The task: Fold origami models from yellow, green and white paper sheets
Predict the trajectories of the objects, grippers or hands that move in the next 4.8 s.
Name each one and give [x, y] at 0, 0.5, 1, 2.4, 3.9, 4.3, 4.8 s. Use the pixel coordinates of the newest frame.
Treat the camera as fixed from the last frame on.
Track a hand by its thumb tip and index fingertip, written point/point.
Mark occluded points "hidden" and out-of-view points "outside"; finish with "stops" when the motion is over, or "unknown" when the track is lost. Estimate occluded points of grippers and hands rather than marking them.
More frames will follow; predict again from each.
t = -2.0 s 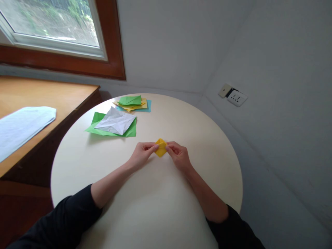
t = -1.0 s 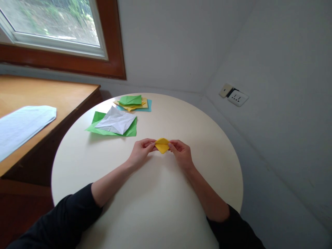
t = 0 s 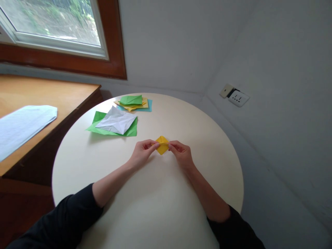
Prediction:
left hand: [160, 144]/[160, 146] [160, 144]/[160, 149] [160, 144]/[155, 148] [159, 144]/[151, 148] [158, 143]/[157, 148] [159, 144]/[159, 150] [161, 145]/[161, 150]

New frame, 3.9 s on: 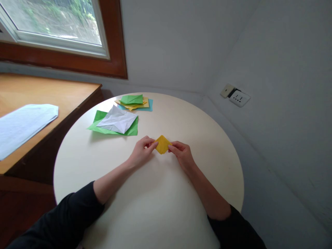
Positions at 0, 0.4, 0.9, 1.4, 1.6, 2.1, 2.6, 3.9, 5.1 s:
left hand: [158, 143]/[158, 147] [160, 143]/[160, 149] [161, 144]/[161, 149] [162, 145]/[163, 145] [164, 146]/[165, 145] [160, 147]/[164, 145] [164, 153]/[165, 139] [163, 146]/[163, 145] [159, 143]/[162, 145]

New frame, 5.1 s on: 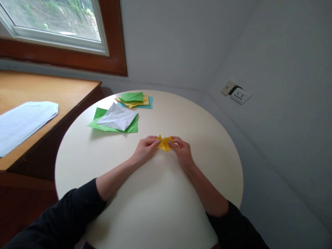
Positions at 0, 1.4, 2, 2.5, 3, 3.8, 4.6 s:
left hand: [160, 141]/[163, 143] [159, 138]/[160, 138] stops
right hand: [168, 142]/[168, 142] [170, 142]/[172, 140] [171, 143]/[172, 136] [174, 140]/[171, 137] [171, 141]/[169, 139] [167, 143]/[166, 139] [166, 146]/[166, 138]

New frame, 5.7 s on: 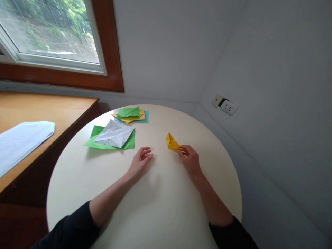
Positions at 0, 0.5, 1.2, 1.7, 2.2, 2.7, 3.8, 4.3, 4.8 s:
yellow origami paper boat: [172, 143] [189, 138] stops
large green paper sheet: [109, 146] [109, 146] [109, 146] [109, 146] [109, 146] [124, 142] [158, 157] [160, 158] [159, 161]
left hand: [153, 154]/[150, 149] [153, 155]/[151, 151] [150, 152]/[148, 155] [134, 141]/[133, 145] [127, 147]/[121, 135] [121, 144]/[119, 136] [121, 144]/[120, 140] [130, 143]/[132, 138] [161, 172]/[157, 156]
right hand: [179, 149]/[179, 148] [193, 143]/[192, 142] [191, 144]/[189, 141] [168, 155]/[166, 149] [157, 156]/[153, 151] [131, 156]/[126, 151] [173, 180]/[167, 175] [171, 175]/[168, 171] [168, 172]/[168, 175]

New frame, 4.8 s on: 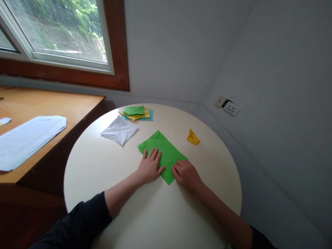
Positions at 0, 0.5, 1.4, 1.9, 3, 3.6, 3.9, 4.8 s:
large green paper sheet: [163, 156] [161, 157] [164, 154] [164, 153] [164, 147] [161, 148] [160, 151] [160, 152]
left hand: [165, 166]/[161, 152] [165, 169]/[158, 148] [165, 176]/[163, 163] [163, 170]/[163, 170] [153, 148]/[153, 146] [153, 149]/[151, 140] [150, 150]/[152, 142] [151, 147]/[152, 143]
right hand: [172, 166]/[171, 170] [159, 154]/[155, 146] [165, 149]/[164, 141] [167, 147]/[167, 138] [172, 142]/[173, 137] [168, 147]/[169, 133] [167, 148]/[164, 141] [166, 148]/[164, 141]

